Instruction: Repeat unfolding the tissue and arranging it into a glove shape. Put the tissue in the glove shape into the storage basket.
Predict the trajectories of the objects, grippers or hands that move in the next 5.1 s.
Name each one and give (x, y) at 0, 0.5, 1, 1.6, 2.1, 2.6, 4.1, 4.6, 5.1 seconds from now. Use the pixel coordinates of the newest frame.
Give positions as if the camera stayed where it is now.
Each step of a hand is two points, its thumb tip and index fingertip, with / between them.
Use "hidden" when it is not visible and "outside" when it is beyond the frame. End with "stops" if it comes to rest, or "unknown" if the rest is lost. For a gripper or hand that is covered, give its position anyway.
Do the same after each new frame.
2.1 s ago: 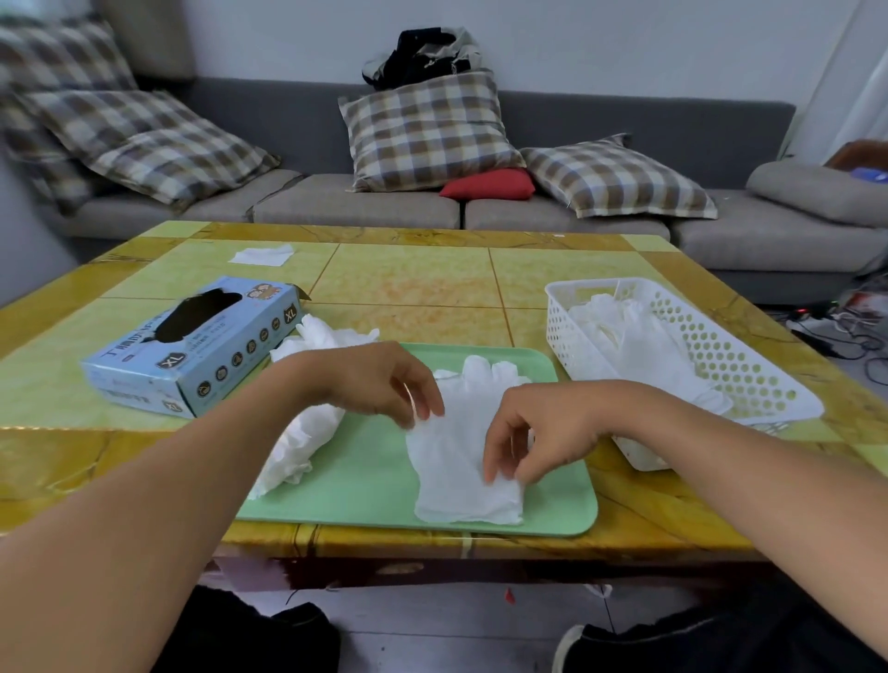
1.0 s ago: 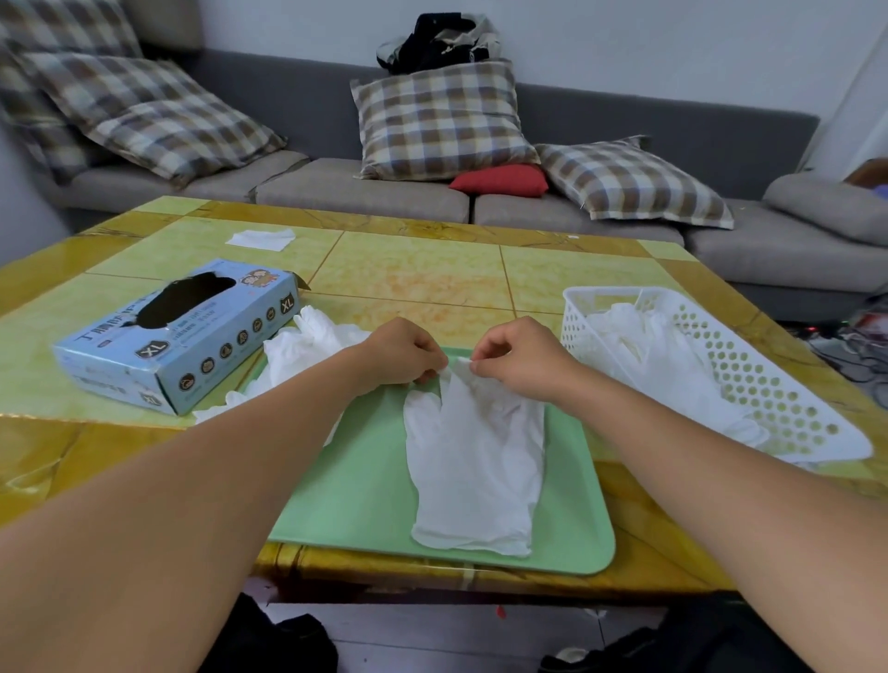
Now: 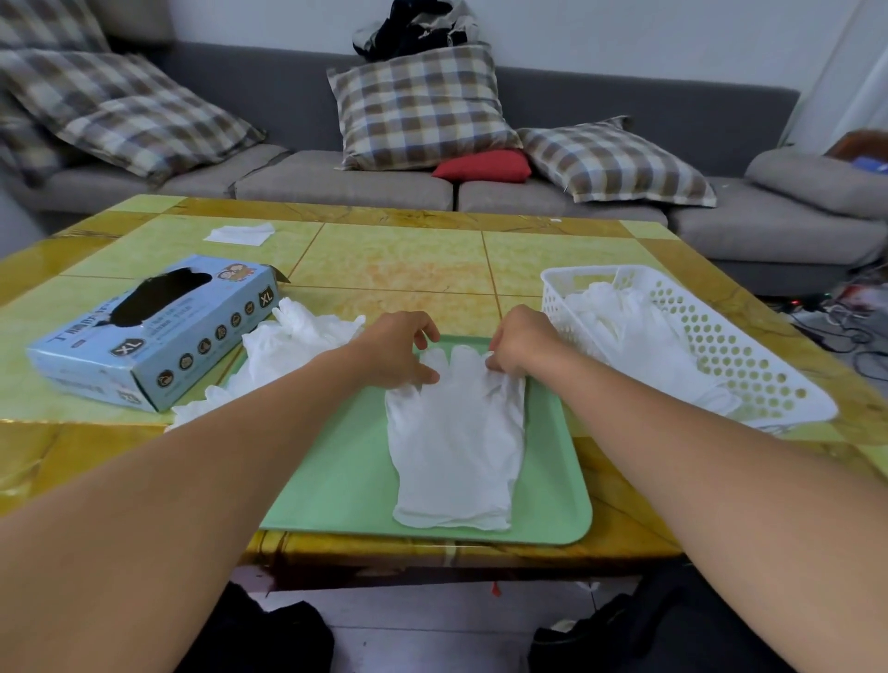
white disposable gloves, stacked pair: (457, 437) (452, 432) (442, 440) (445, 431) (496, 334) (554, 288) (667, 305) (673, 362) (672, 390)
left hand: (438, 375)/(434, 340) (400, 399)/(411, 372) (414, 427)/(423, 397) (406, 529)/(424, 459) (462, 185)/(511, 251) (594, 185)/(581, 174) (655, 349)/(655, 344) (673, 333)/(640, 326) (616, 344)/(585, 314)
right hand: (485, 361)/(493, 350) (509, 377)/(514, 359) (495, 516)/(462, 487) (483, 461)/(477, 463) (531, 261)/(551, 269) (596, 198)/(539, 213) (695, 350)/(688, 337) (677, 344)/(660, 308) (628, 410)/(591, 305)

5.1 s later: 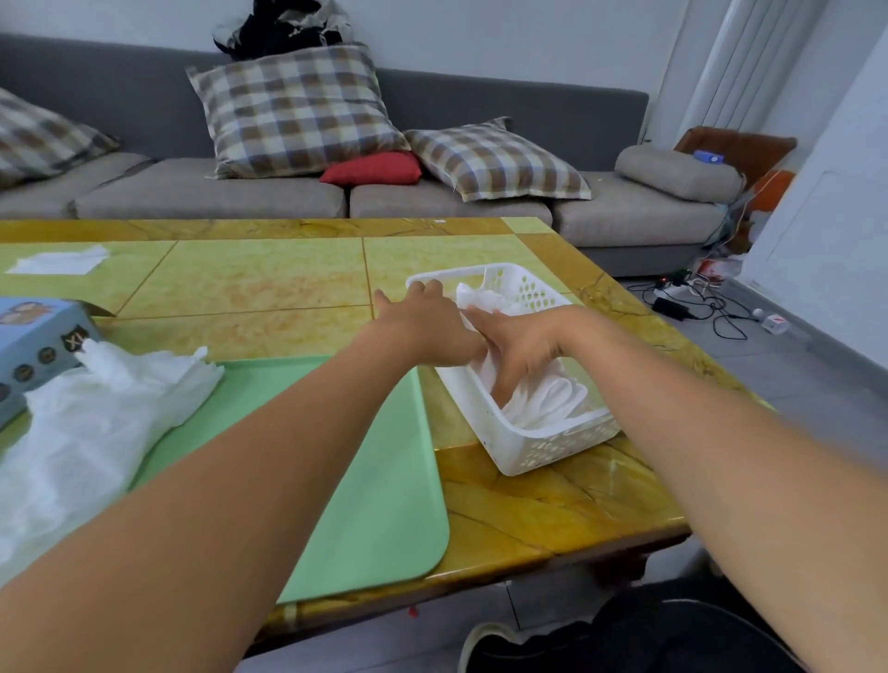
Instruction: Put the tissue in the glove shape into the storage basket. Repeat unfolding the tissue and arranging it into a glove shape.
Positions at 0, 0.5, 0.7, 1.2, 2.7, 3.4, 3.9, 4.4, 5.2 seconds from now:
white disposable gloves, stacked pair: (533, 386) (517, 367) hidden hidden hidden hidden hidden hidden hidden
white disposable glove: hidden hidden hidden hidden (192, 381) (252, 458) (220, 313) (249, 491) (231, 533)
left hand: (478, 346)/(452, 318) (462, 298)/(445, 264) (348, 293)/(362, 273) outside/(5, 411) (187, 266)/(212, 303) (235, 367)/(255, 353) (236, 343)/(236, 279) (280, 543)/(301, 524) (27, 404)/(49, 391)
right hand: (494, 413)/(456, 308) (496, 387)/(458, 295) (376, 308)/(343, 264) (31, 457)/(98, 425) (302, 240)/(217, 306) (287, 326)/(266, 351) (307, 330)/(301, 313) (363, 524)/(349, 517) (16, 494)/(42, 450)

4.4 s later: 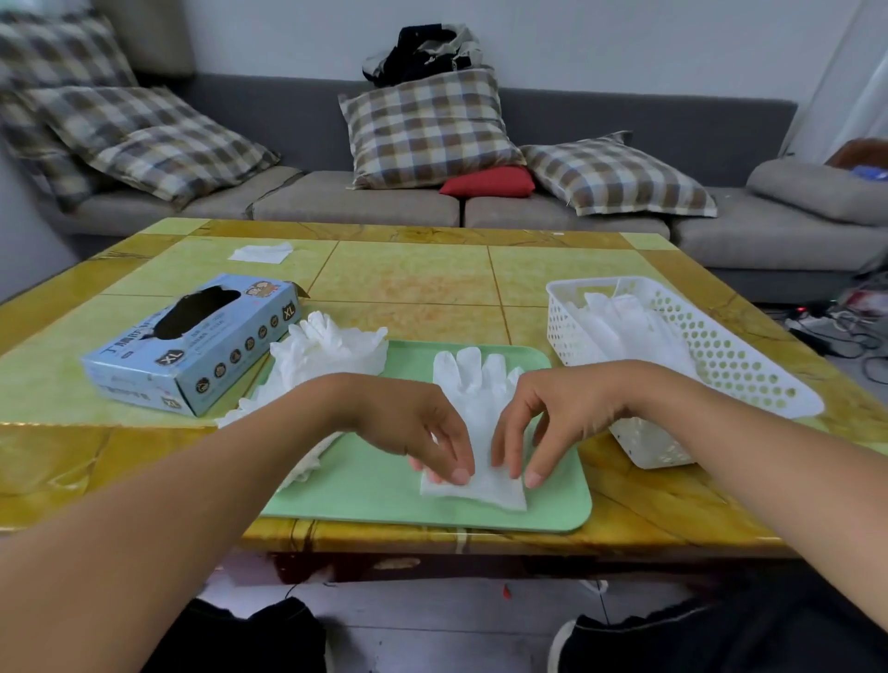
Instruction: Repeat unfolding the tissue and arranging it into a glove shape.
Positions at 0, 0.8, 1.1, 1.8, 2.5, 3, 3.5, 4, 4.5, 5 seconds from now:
white disposable glove: (477, 423) (464, 451) (464, 451) (464, 451) (464, 451) (464, 451) (464, 451) (464, 451) hidden hidden
white disposable glove: hidden hidden (290, 406) (307, 376) (445, 333) (467, 360) (519, 216) (473, 385) (470, 419) (471, 434)
left hand: (459, 480)/(469, 471) (284, 352)/(294, 345) (261, 422)/(286, 375) (264, 438)/(284, 370) (442, 255)/(445, 258) (467, 258)/(468, 282) (491, 185)/(497, 170) (447, 442)/(450, 430) (450, 486)/(444, 478) (431, 389)/(414, 385)
right hand: (524, 478)/(509, 472) (287, 411)/(292, 385) (311, 429)/(308, 429) (348, 378)/(334, 376) (463, 248)/(432, 280) (491, 272)/(469, 287) (537, 186)/(532, 184) (495, 431)/(497, 426) (499, 488)/(507, 480) (442, 366)/(468, 370)

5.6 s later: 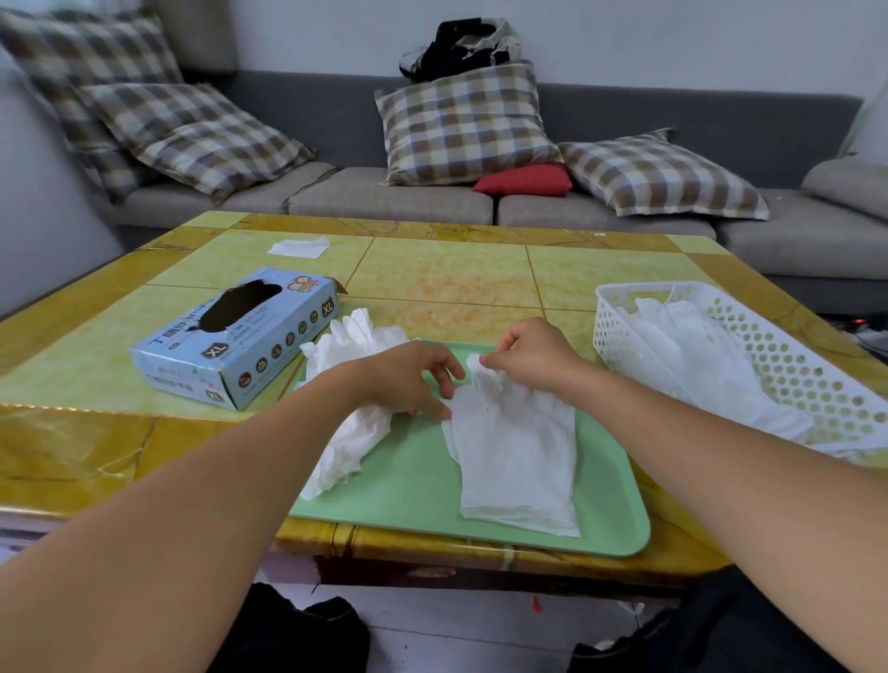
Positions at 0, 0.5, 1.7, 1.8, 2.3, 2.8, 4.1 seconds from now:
left hand: (446, 416)/(460, 382) (453, 422)/(460, 395) (461, 356)/(446, 358) (474, 384)/(458, 364) (445, 390)/(439, 384) (483, 413)/(467, 399) (493, 503)/(488, 484)
right hand: (479, 360)/(497, 365) (464, 404)/(473, 386) (496, 327)/(497, 319) (515, 329)/(529, 337) (504, 361)/(515, 352) (511, 365)/(518, 347) (541, 506)/(542, 498)

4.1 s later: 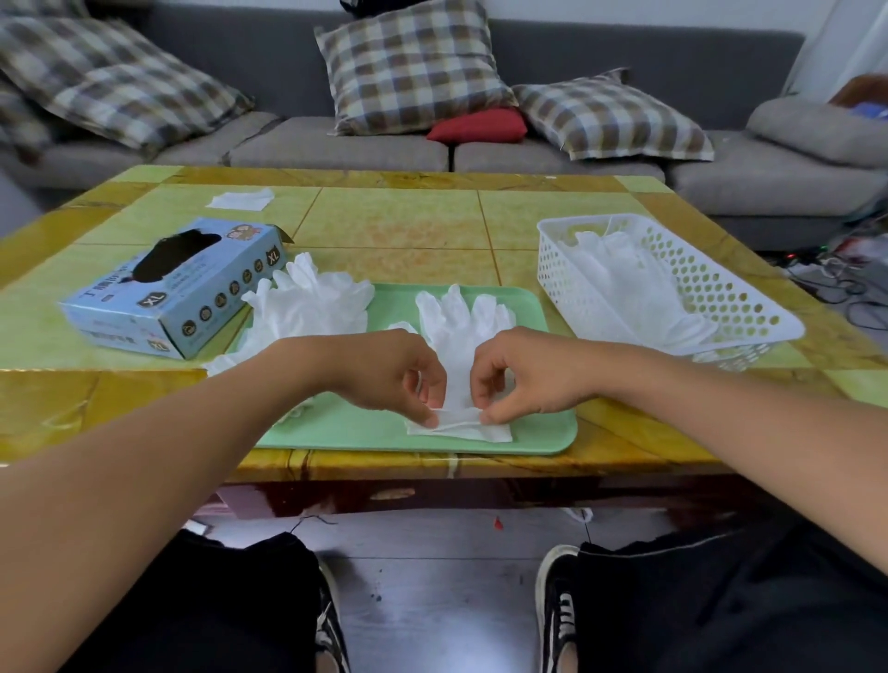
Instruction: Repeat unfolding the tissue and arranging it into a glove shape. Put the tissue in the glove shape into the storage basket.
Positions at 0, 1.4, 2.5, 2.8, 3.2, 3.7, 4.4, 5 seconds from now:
white disposable glove: (461, 375) (503, 268) (699, 77) (622, 203) (651, 285) hidden hidden hidden
white disposable glove: (459, 361) (504, 251) (734, 55) (636, 192) (662, 278) (640, 274) hidden hidden
left hand: (439, 420)/(435, 406) (480, 142)/(498, 168) (704, 4)/(718, 10) (644, 210)/(601, 231) (633, 312)/(618, 309) (649, 313)/(641, 321) (445, 276)/(448, 277) (331, 319)/(324, 270)
right hand: (483, 419)/(483, 412) (552, 136)/(482, 187) outside (678, 211)/(673, 198) (702, 309)/(683, 306) (626, 344)/(596, 280) (479, 301)/(472, 290) (364, 338)/(359, 295)

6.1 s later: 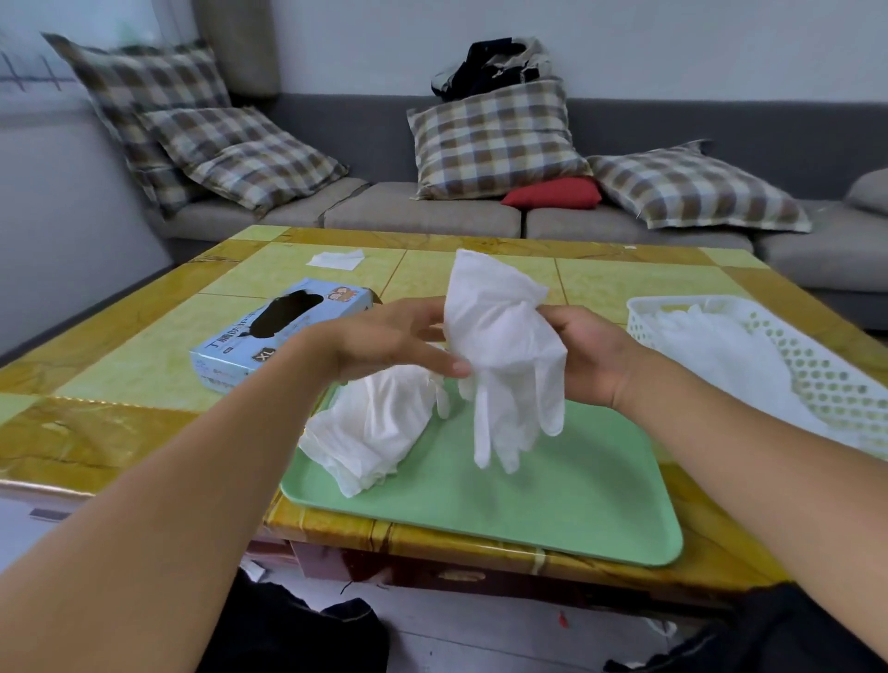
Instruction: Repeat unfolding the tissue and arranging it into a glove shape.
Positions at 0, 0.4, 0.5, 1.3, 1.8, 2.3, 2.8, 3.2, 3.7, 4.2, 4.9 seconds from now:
white disposable glove: (502, 354) (533, 376) (539, 359) (593, 315) (567, 409) (558, 452) stops
white disposable glove: hidden hidden hidden hidden hidden hidden (374, 404) (375, 406) (496, 343) (559, 332) (589, 284)
left hand: (460, 377)/(484, 330) (523, 293)/(520, 293) (527, 292)/(521, 288) (549, 256)/(548, 264) (521, 476)/(531, 463) (500, 411)/(501, 412) (374, 363)/(369, 368) (370, 346)/(368, 362) (483, 279)/(484, 282) (551, 250)/(550, 260) (564, 267)/(572, 262)
right hand: (507, 314)/(472, 325) (547, 288)/(511, 309) (560, 290)/(535, 296) (593, 262)/(585, 263) (567, 480)/(560, 474) (533, 424)/(539, 398) (371, 444)/(378, 438) (396, 413)/(391, 417) (526, 260)/(472, 294) (596, 279)/(579, 280) (610, 290)/(607, 276)

